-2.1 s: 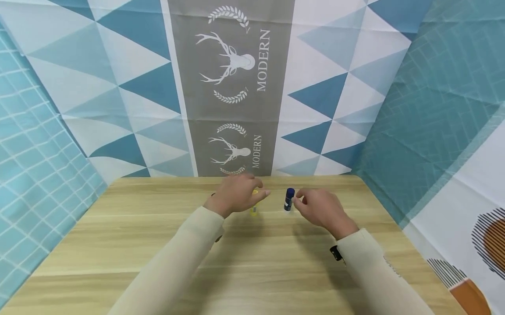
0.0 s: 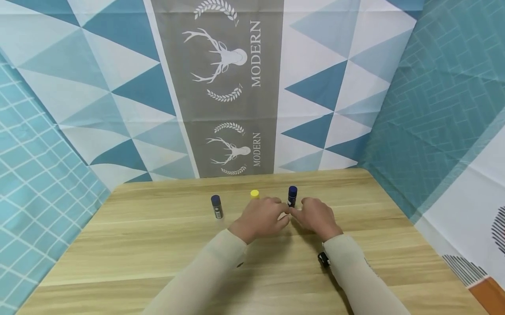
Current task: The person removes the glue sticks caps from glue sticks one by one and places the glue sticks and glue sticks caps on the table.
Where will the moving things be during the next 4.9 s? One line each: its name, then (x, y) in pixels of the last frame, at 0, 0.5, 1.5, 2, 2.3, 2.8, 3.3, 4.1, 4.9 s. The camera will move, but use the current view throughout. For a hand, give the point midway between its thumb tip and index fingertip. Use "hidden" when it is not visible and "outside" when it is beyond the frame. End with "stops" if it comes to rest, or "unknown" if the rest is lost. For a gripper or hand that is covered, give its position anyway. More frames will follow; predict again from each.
left hand: (286, 216) (285, 223) (282, 220) (287, 209) (287, 197) (294, 192) (294, 198) (290, 194) (284, 196)

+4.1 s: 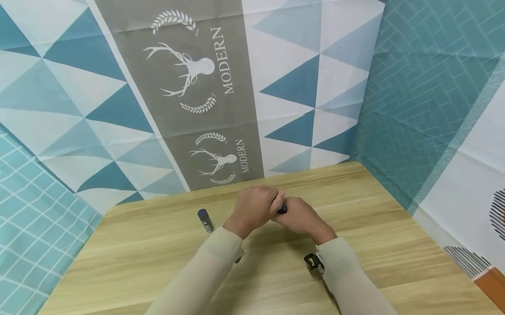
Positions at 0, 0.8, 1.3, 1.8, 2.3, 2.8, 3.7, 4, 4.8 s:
dark blue glue stick cap: hidden (270, 203) (250, 189) (245, 194) (246, 196) (244, 195) (249, 198) (250, 198) (258, 206)
left hand: (271, 202) (265, 204) (245, 191) (240, 196) (242, 198) (238, 193) (242, 195) (244, 196) (254, 203)
right hand: (268, 217) (270, 219) (280, 218) (278, 219) (271, 219) (270, 220) (275, 221) stops

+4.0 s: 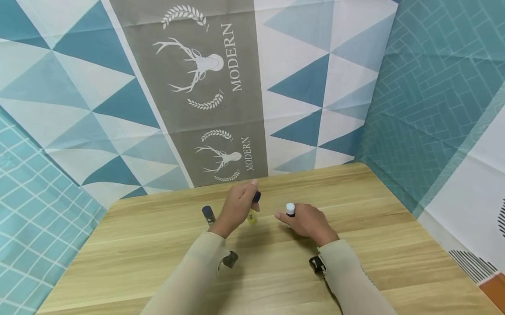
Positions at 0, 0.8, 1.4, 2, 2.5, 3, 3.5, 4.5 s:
dark blue glue stick cap: (256, 196) (264, 204) (276, 216) (277, 232) (282, 238) (281, 240) (280, 241) hidden
left hand: (250, 194) (260, 201) (277, 219) (277, 235) (281, 240) (280, 239) (252, 251) (224, 265)
right hand: (282, 222) (281, 222) (282, 222) (285, 225) (286, 225) (285, 227) (294, 230) (244, 229)

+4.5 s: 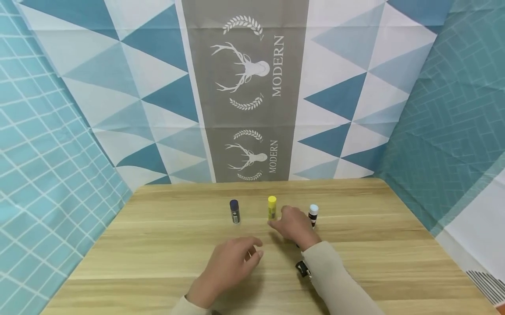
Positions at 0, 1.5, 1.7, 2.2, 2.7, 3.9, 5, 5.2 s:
yellow glue stick: (272, 211) (270, 206) (270, 205) (267, 206) (266, 207) (261, 224) (258, 222) (257, 221)
yellow glue stick cap: (272, 200) (271, 197) (270, 195) (267, 196) (265, 197) (253, 210) stops
left hand: (258, 252) (247, 260) (247, 260) (247, 252) (252, 211) (245, 214) (242, 211) (239, 209)
right hand: (271, 224) (263, 214) (263, 214) (260, 216) (261, 219) (247, 231) (249, 229) (251, 229)

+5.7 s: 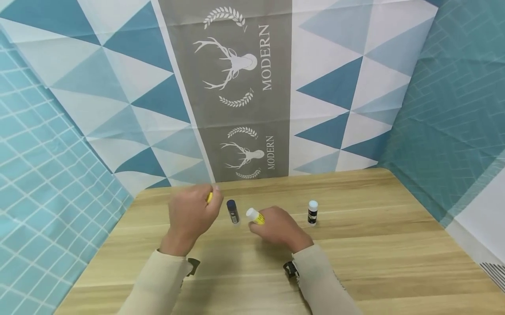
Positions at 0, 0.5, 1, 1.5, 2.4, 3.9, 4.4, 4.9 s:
yellow glue stick: (258, 218) (261, 215) (268, 209) (272, 201) (269, 202) (264, 212) (264, 205) (264, 203)
yellow glue stick cap: (210, 198) (230, 209) (244, 223) (253, 239) (258, 245) stops
left hand: (204, 201) (227, 212) (244, 225) (253, 241) (259, 250) (244, 255) (244, 261) (247, 264)
right hand: (253, 230) (254, 226) (260, 218) (265, 209) (259, 210) (255, 220) (256, 214) (256, 210)

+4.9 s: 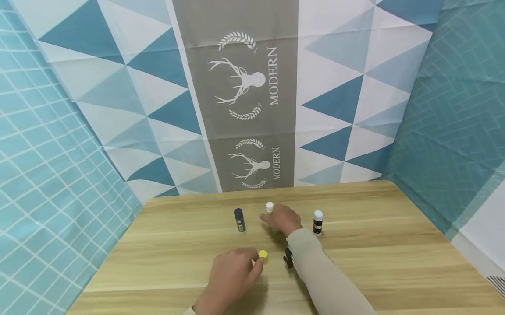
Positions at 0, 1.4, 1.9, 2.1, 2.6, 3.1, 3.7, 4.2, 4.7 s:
left hand: (255, 267) (242, 284) (227, 297) (224, 306) outside outside outside outside (214, 294)
right hand: (263, 217) (268, 232) (242, 235) (241, 235) (238, 230) (234, 226) (233, 229) (234, 230) (230, 232)

